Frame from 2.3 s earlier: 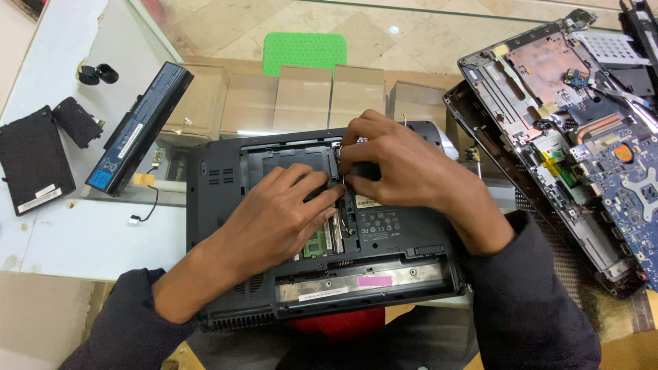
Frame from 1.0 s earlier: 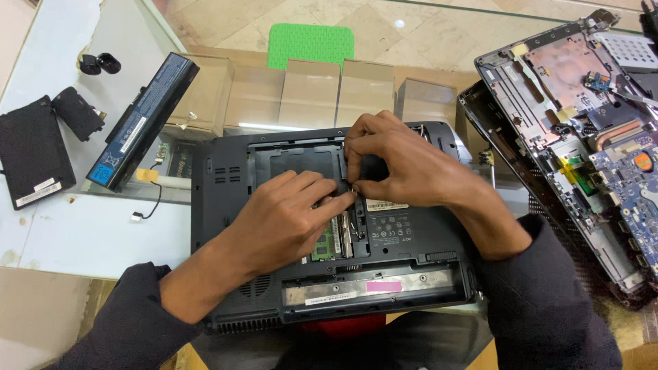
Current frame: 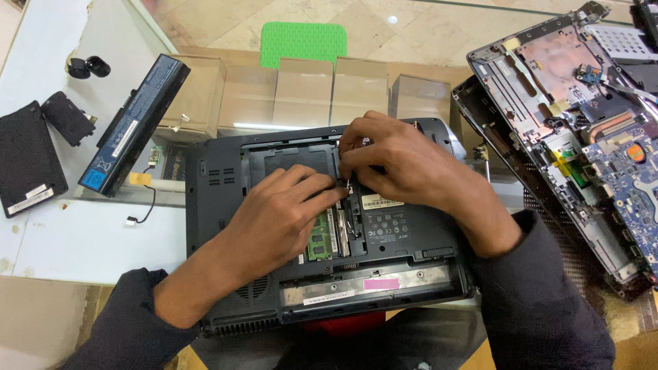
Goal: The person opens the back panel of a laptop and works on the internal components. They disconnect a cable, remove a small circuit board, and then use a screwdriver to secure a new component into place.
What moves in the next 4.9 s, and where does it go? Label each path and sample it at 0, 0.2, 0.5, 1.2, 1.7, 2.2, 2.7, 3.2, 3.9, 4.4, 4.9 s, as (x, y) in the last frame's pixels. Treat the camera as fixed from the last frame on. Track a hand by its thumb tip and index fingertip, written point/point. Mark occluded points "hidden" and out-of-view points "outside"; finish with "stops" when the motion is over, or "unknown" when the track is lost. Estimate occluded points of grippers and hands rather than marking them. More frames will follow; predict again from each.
left hand: (313, 207)/(341, 196) (312, 202)/(340, 193) (304, 200)/(341, 194) (312, 191)/(340, 190) (310, 193)/(344, 197) (309, 188)/(333, 185) (316, 197)/(343, 196) (316, 194)/(340, 192) (315, 202)/(337, 196) (320, 206)/(345, 196) (313, 204)/(340, 195)
right hand: (359, 166)/(352, 179) (362, 168)/(355, 186) (359, 172)/(354, 181) (366, 173)/(352, 187) (367, 171)/(352, 186) (352, 184)/(348, 180) (350, 185)/(351, 183) (347, 187)/(351, 180) (347, 185)/(347, 181) (342, 179)/(344, 177) (349, 169)/(348, 163)

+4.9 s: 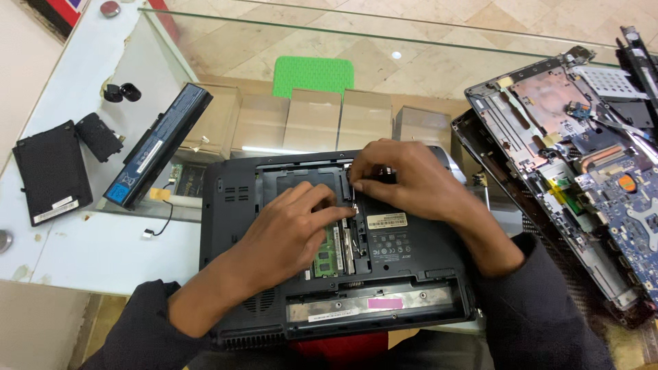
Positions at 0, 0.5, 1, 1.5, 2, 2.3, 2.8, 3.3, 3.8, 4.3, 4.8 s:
thin white antenna cable: (354, 193) (353, 194) (356, 202) (353, 186) (354, 174) (357, 171) (354, 171) (352, 172) (353, 172) (355, 166) (359, 160)
left hand: (320, 222)/(346, 214) (323, 219)/(347, 215) (321, 221)/(350, 212) (319, 216)/(347, 202) (340, 173)/(343, 169) (348, 171)/(350, 169) (353, 172)/(351, 164) (348, 167)/(354, 160) (344, 167)/(350, 165) (339, 167)/(349, 171) (342, 179)/(351, 183)
right hand: (355, 191)/(355, 185) (366, 190)/(358, 203) (361, 189)/(354, 203) (377, 157)/(364, 153) (376, 163)/(363, 156) (373, 164)/(363, 161) (363, 171)/(360, 158) (359, 182)/(366, 163) (356, 177)/(362, 163) (363, 163)/(361, 157) (362, 164)/(364, 156)

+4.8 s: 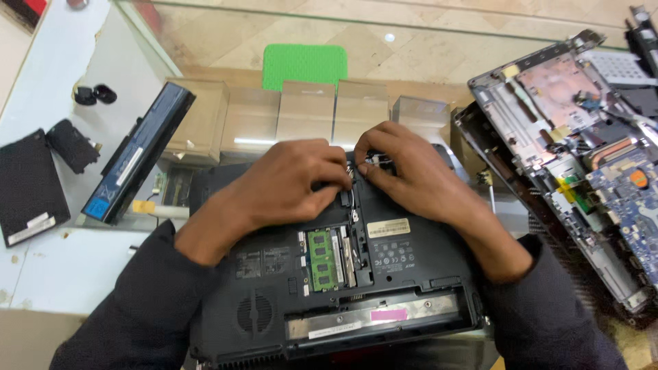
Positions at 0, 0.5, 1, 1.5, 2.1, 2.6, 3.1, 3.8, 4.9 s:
thin white antenna cable: (357, 168) (360, 167) (352, 173) (361, 173) (384, 162) (403, 158) (394, 160) (396, 158) (387, 156)
left hand: (338, 188)/(349, 191) (335, 184)/(349, 188) (333, 167)/(344, 172) (336, 177)/(347, 182) (337, 174)/(350, 175) (340, 177)/(358, 170) stops
right hand: (360, 172)/(362, 162) (365, 169)/(363, 164) (382, 155)/(367, 148) (382, 167)/(379, 167) (402, 158)/(389, 159) (441, 128)/(419, 120) (424, 160)/(408, 165) (417, 162)/(417, 162) (411, 152)/(407, 153)

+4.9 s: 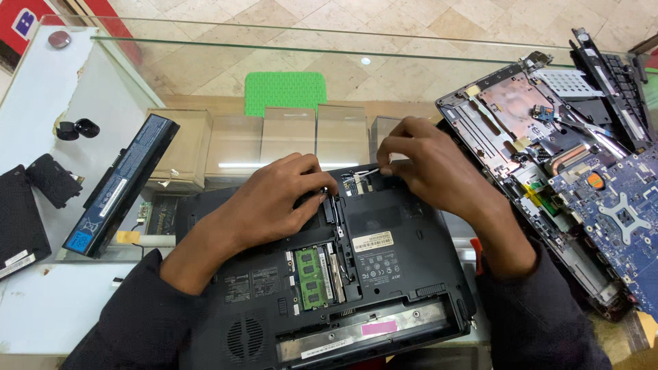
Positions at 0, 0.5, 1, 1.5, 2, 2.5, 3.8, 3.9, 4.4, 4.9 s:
small black plastic cover: (53, 181) (53, 181) (53, 181) (53, 181) (53, 181) (7, 183) (23, 180) (26, 179) (52, 166) (65, 175)
left hand: (323, 194)/(337, 187) (319, 183)/(331, 177) (353, 176)/(351, 168) (335, 164)/(346, 167) (317, 142)/(332, 143) (3, 211)/(15, 194) (20, 224)/(36, 207) (27, 220)/(44, 211) (63, 196)/(66, 175) (74, 202)/(53, 165)
right hand: (388, 168)/(384, 168) (385, 156)/(383, 154) (404, 150)/(398, 144) (435, 173)/(439, 180) (427, 175)/(424, 166) (413, 171)/(407, 165) (406, 181)/(398, 178) stops

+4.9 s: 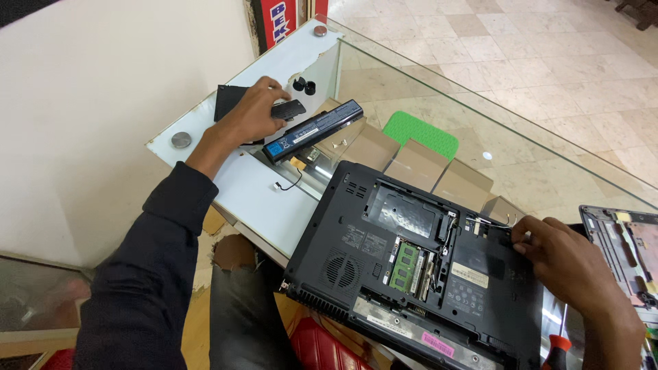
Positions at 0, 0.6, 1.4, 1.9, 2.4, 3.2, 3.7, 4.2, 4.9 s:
small black plastic cover: (288, 109) (312, 106) stops
small wireless card with white label: (284, 114) (284, 114) (285, 107) (485, 180) (542, 210) (556, 194) (555, 199) (514, 225) (510, 226)
thin white antenna cable: (493, 223) (493, 223) (493, 223) (494, 223) (494, 222) (484, 223) (486, 213) (489, 191) (493, 185)
left hand: (285, 126)/(290, 99) (301, 101)/(305, 82) (291, 110)/(282, 108) (472, 177)/(493, 153) (517, 202)/(513, 199) (490, 228)/(489, 214) (490, 204)/(491, 205) (491, 201)/(517, 178) (491, 210)/(493, 216)
right hand: (527, 250)/(517, 244) (526, 251)/(516, 243) (533, 253)/(517, 247) (514, 235)/(521, 200) (532, 225)/(539, 198) (541, 210)/(559, 188) (542, 212)/(555, 191) (510, 237)/(507, 215) (502, 236)/(504, 218)

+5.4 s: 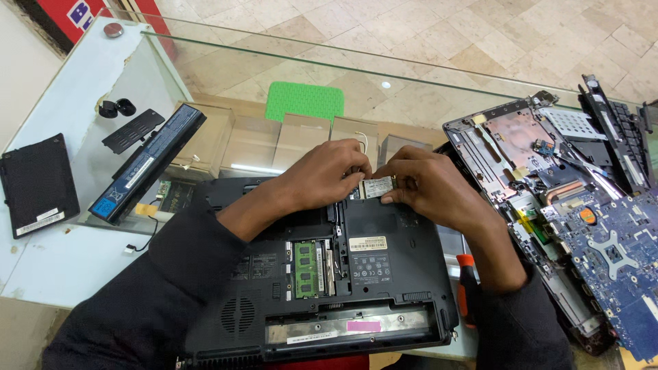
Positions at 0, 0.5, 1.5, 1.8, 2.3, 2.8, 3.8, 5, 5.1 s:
orange and black screwdriver: (466, 261) (466, 261) (466, 261) (466, 261) (466, 261) (466, 261) (465, 241) (446, 152) (446, 152)
thin white antenna cable: (363, 141) (363, 141) (371, 142) (373, 143) (374, 145) (390, 155) (389, 172) stops
small magnet with clump of screws: hidden hidden hidden hidden hidden hidden (458, 206) (371, 141) (373, 144)
left hand: (362, 175)/(367, 176) (362, 174)/(366, 175) (361, 173)/(374, 175) (361, 172)/(377, 179) (362, 174)/(374, 185) (367, 178)/(379, 165) (369, 188)/(375, 194) (364, 147)/(379, 127) (366, 149)/(377, 131)
right hand: (376, 200)/(371, 177) (388, 188)/(378, 175) (388, 180)/(382, 178) (412, 170)/(403, 172) (412, 184)/(396, 186) (411, 164)/(399, 153) (464, 265)/(475, 274) (468, 168)/(484, 150) (470, 169)/(487, 150)

